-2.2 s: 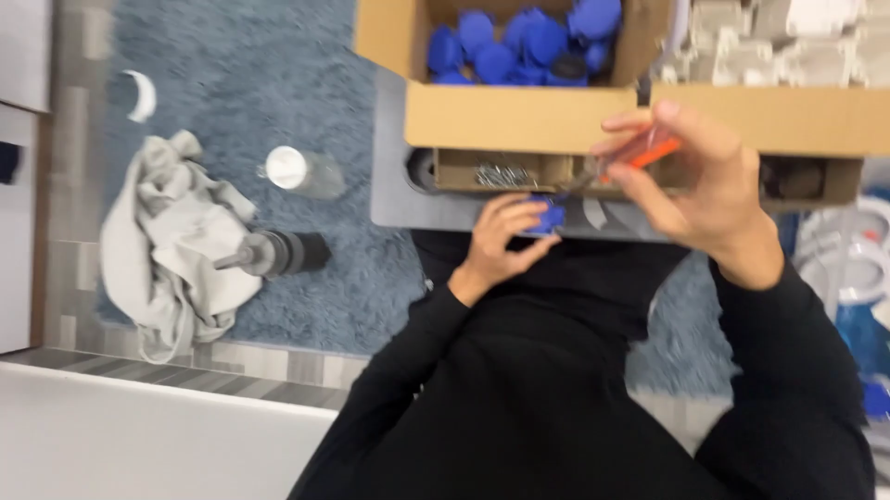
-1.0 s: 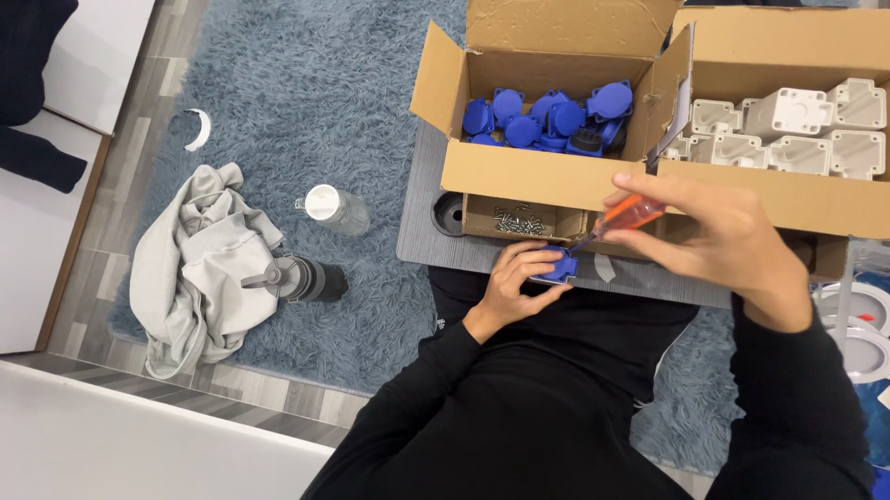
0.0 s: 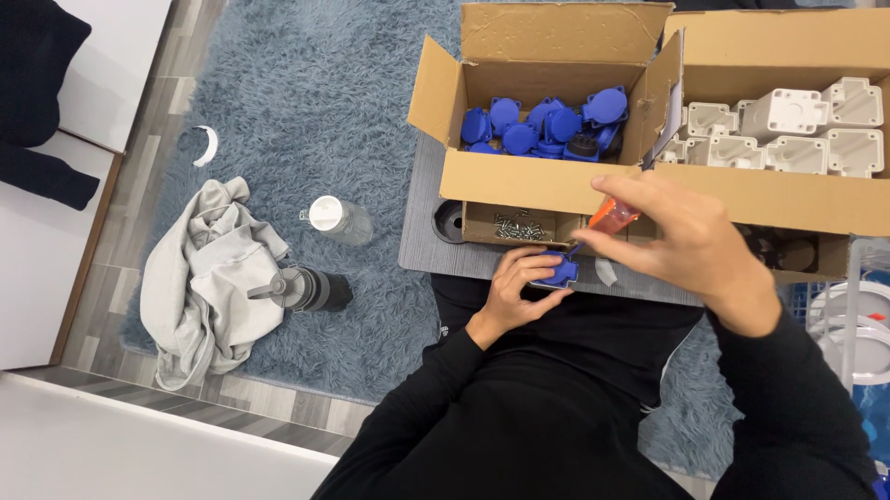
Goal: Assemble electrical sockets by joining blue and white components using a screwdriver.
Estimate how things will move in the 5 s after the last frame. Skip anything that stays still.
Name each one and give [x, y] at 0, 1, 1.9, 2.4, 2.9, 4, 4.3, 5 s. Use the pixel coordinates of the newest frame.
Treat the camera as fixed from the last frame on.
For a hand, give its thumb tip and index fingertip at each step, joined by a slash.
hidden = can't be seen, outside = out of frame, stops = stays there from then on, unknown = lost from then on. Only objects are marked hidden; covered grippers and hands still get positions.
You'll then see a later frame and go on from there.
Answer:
orange-handled screwdriver: [606, 221] [610, 219] [613, 219] [610, 230] [608, 225] [614, 236] [618, 225] [611, 249]
left hand: [571, 291]/[551, 275] [572, 291]/[552, 275] [571, 290]/[551, 274] [572, 290]/[551, 274] [571, 290]/[551, 274] [574, 292]/[552, 276] [575, 293]/[554, 279] [578, 301]/[564, 288]
right hand: [580, 240]/[594, 186] [567, 222]/[600, 176] [569, 227]/[600, 174] [618, 254]/[599, 182] [564, 243]/[599, 173] [631, 253]/[596, 199] [589, 237]/[619, 186] [596, 252]/[633, 236]

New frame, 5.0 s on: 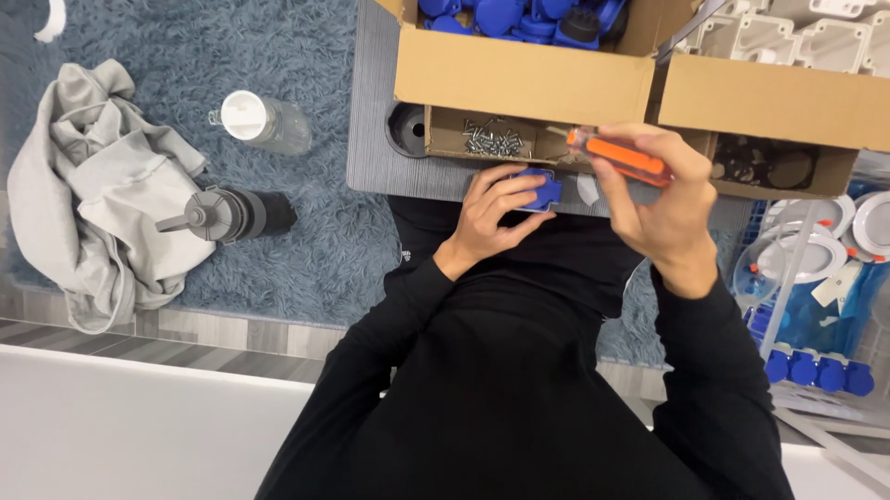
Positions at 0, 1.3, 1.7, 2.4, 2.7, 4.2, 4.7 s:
orange-handled screwdriver: [606, 150] [703, 196] [706, 199] [701, 213] [710, 228] [627, 195] [617, 207]
left hand: [553, 210]/[540, 196] [512, 166]/[517, 150] [507, 175]/[515, 160] [506, 186]/[522, 180] [525, 209]/[537, 203] [542, 208]/[532, 181] [539, 210]/[530, 186]
right hand: [587, 154]/[637, 134] [742, 207]/[803, 191] [746, 213]/[813, 193] [726, 230]/[814, 196] [723, 243]/[836, 193] [622, 208]/[682, 165] [590, 216]/[647, 161]

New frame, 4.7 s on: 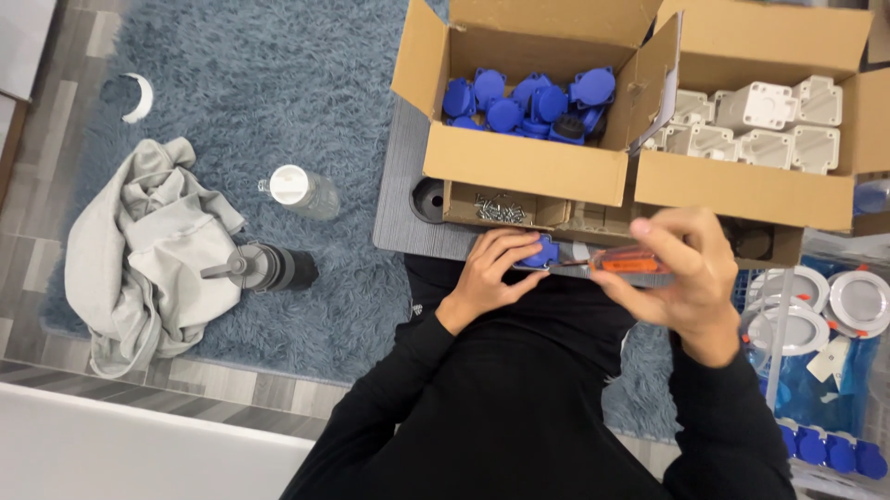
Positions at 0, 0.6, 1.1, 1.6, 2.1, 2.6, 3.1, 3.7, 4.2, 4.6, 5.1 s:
orange-handled screwdriver: [616, 261] [603, 247] [608, 243] [603, 241] [606, 262] [598, 248] [596, 255] [590, 255] [585, 252] [598, 254] [591, 251]
right hand: [594, 270]/[638, 224] [571, 257]/[610, 215] [612, 259]/[604, 202] [569, 245]/[604, 206] [616, 278]/[601, 206] [562, 239]/[594, 200] [602, 272]/[591, 216] [568, 268]/[571, 215] [563, 273]/[574, 214] [589, 282]/[570, 225] [576, 271]/[591, 218]

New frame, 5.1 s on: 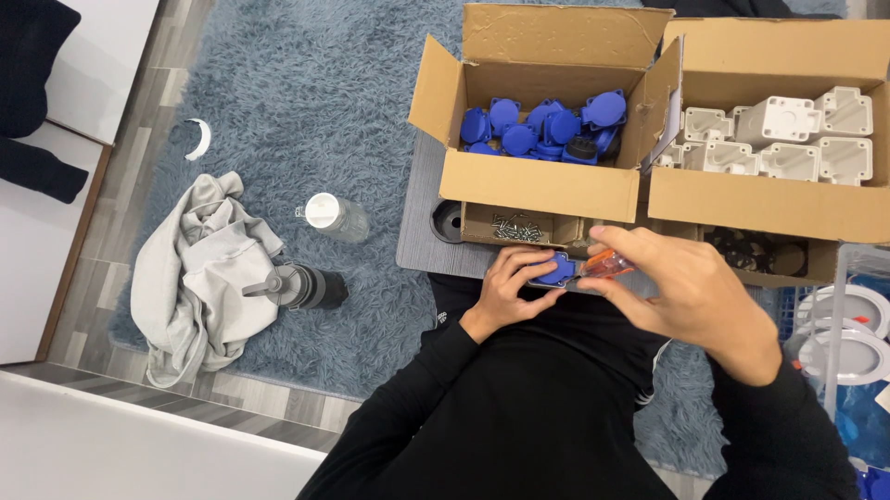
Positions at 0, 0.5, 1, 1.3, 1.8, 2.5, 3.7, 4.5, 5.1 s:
orange-handled screwdriver: [601, 265] [663, 254] [626, 272] [603, 260] [669, 264] [685, 285] [670, 301] [488, 270] [503, 267]
left hand: [564, 287]/[554, 265] [564, 288]/[554, 267] [572, 295]/[562, 277] [571, 300]/[566, 277] [569, 294]/[559, 269] [531, 268]/[539, 257] [553, 324]/[565, 293] [512, 288]/[480, 233] [531, 282]/[494, 236]
right hand: [587, 285]/[597, 233] [670, 268]/[732, 225] [635, 283]/[660, 275] [601, 268]/[626, 262] [704, 272]/[739, 272] [741, 289]/[765, 283] [700, 306]/[737, 265] [567, 298]/[586, 268] [554, 299]/[577, 275]

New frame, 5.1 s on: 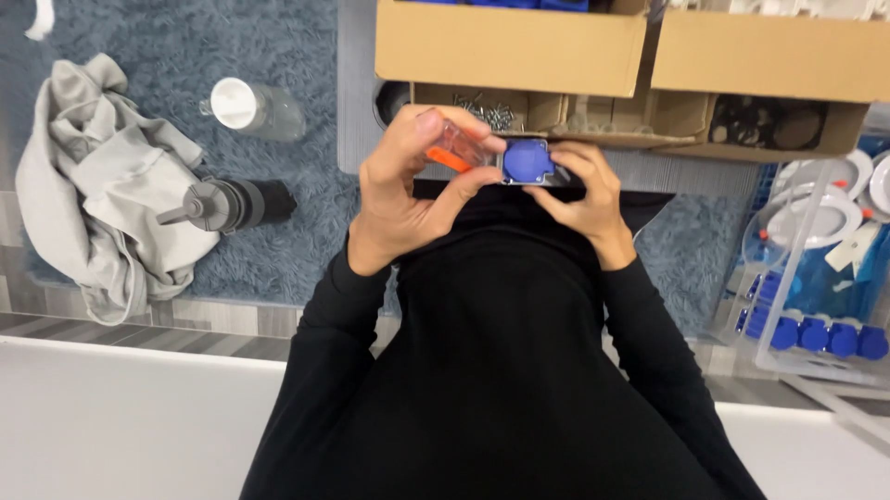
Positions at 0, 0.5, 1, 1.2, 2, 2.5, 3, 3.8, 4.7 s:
orange-handled screwdriver: [456, 153] [501, 157] [521, 155] [520, 158] [530, 140] [531, 140] [527, 141] [536, 163] [532, 158]
left hand: [495, 169]/[437, 108] [534, 176]/[527, 130] [526, 148]/[555, 120] [532, 166]/[561, 124] [533, 139]/[573, 103] [546, 149]/[566, 102] [553, 155]/[561, 96] [531, 152]/[581, 117] [522, 149]/[573, 114]

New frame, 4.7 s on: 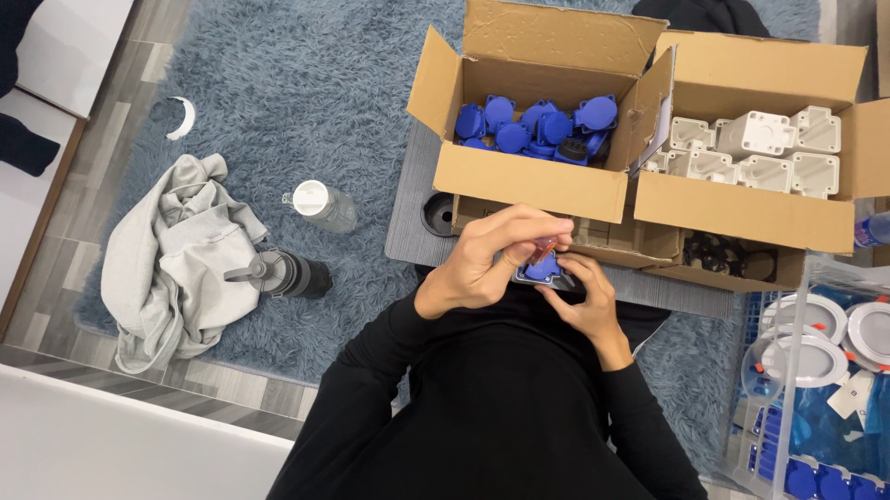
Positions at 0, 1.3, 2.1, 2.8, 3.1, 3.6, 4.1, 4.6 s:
left hand: [536, 243]/[571, 224] [538, 244]/[573, 223] [549, 254]/[575, 223] [556, 274]/[567, 229] [547, 259]/[574, 232] [557, 273]/[565, 231] [549, 260]/[563, 223] [540, 250]/[568, 232]

